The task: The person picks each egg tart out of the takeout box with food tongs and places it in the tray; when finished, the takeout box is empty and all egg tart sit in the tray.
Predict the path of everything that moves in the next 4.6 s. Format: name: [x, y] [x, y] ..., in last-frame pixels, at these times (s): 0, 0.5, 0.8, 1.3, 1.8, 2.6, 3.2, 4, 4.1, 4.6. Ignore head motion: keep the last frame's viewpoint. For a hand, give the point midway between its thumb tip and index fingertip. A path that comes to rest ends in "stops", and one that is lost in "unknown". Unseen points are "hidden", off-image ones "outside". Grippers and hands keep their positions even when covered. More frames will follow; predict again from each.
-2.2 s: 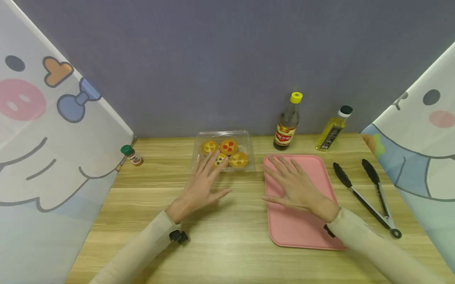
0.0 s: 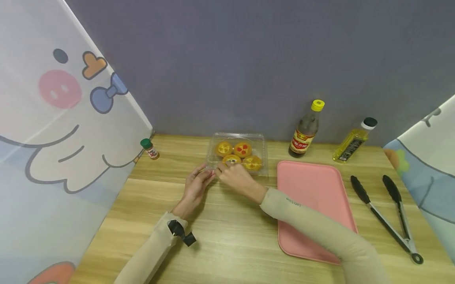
clear plastic takeout box: [237, 155] [238, 155] [238, 155] [237, 156] [235, 156] [233, 154] [234, 157] [234, 169] [234, 171] [235, 177]
egg tart with blueberries: [232, 161] [232, 161] [232, 161] [232, 161] [232, 161] [232, 161] [230, 171] [227, 194] [227, 198] [227, 208]
egg tart with yellow fruit: [224, 149] [224, 149] [224, 149] [224, 149] [224, 149] [224, 149] [221, 157] [219, 176] [218, 178] [218, 187]
egg tart with red fruit: [242, 150] [242, 150] [242, 150] [242, 150] [242, 150] [242, 150] [241, 156] [240, 177] [240, 180] [240, 189]
left hand: [206, 169] [206, 169] [206, 169] [205, 169] [204, 173] [204, 166] [202, 169] [197, 187] [197, 190] [197, 194]
right hand: [219, 171] [217, 171] [217, 171] [216, 170] [217, 165] [247, 149] [265, 140] [268, 149] [267, 155] [267, 167]

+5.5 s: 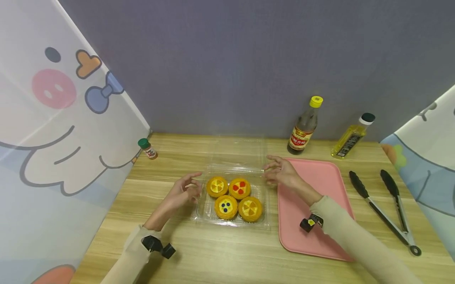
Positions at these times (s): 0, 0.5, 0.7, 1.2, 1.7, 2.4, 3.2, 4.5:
black and steel food tongs: [387, 210] [387, 210] [387, 210] [387, 210] [387, 210] [387, 210] [385, 207] [367, 195]
right hand: [266, 167] [267, 168] [270, 169] [293, 173] [333, 185] [404, 201] [401, 209] [378, 194]

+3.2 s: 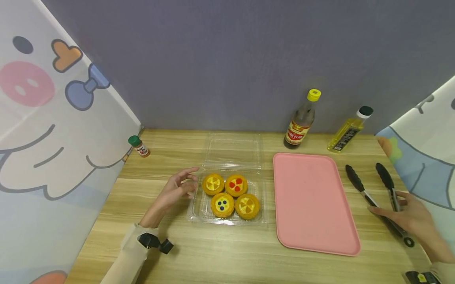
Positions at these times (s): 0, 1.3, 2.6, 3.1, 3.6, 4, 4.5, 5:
black and steel food tongs: [382, 203] [366, 191] [284, 185] [275, 187] [263, 187] [257, 187] stops
right hand: [396, 203] [375, 189] [283, 187] [270, 191] [262, 191] [255, 192] stops

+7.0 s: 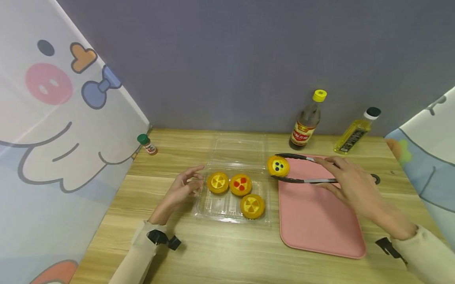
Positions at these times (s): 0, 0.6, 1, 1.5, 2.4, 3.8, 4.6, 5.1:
black and steel food tongs: [322, 171] [330, 170] [325, 168] [323, 167] [304, 173] [249, 184] [249, 187] [247, 188]
egg tart with blueberries: [278, 166] [293, 165] [290, 163] stops
right hand: [319, 174] [331, 172] [326, 170] [324, 170] [301, 174] [246, 186] [244, 191] [242, 193]

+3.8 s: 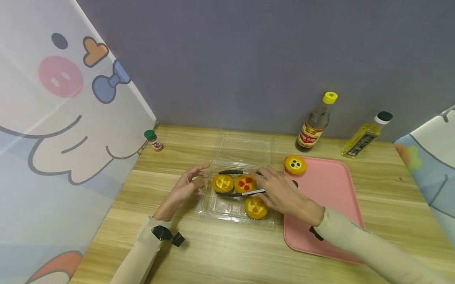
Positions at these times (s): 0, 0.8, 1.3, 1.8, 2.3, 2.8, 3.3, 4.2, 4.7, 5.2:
black and steel food tongs: [255, 184] [254, 187] [253, 188] [261, 189] [281, 184] [316, 179] [342, 180] [359, 186] stops
egg tart with yellow fruit: [223, 184] [222, 189] [221, 190] [227, 188] [244, 180] [277, 166] [303, 165] [325, 169] stops
right hand: [251, 186] [250, 191] [248, 193] [256, 192] [280, 188] [315, 183] [342, 184] [363, 189] stops

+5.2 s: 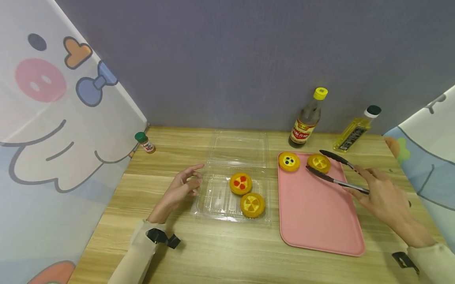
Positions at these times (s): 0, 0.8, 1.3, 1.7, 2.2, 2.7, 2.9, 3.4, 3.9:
black and steel food tongs: [353, 177] [328, 174] [297, 177] [282, 184] [274, 187] [266, 187] stops
egg tart with red fruit: [240, 184] [240, 184] [240, 184] [240, 184] [240, 184] [235, 186] stops
right hand: [356, 180] [329, 178] [296, 182] [282, 188] [273, 191] [263, 192] [260, 192] stops

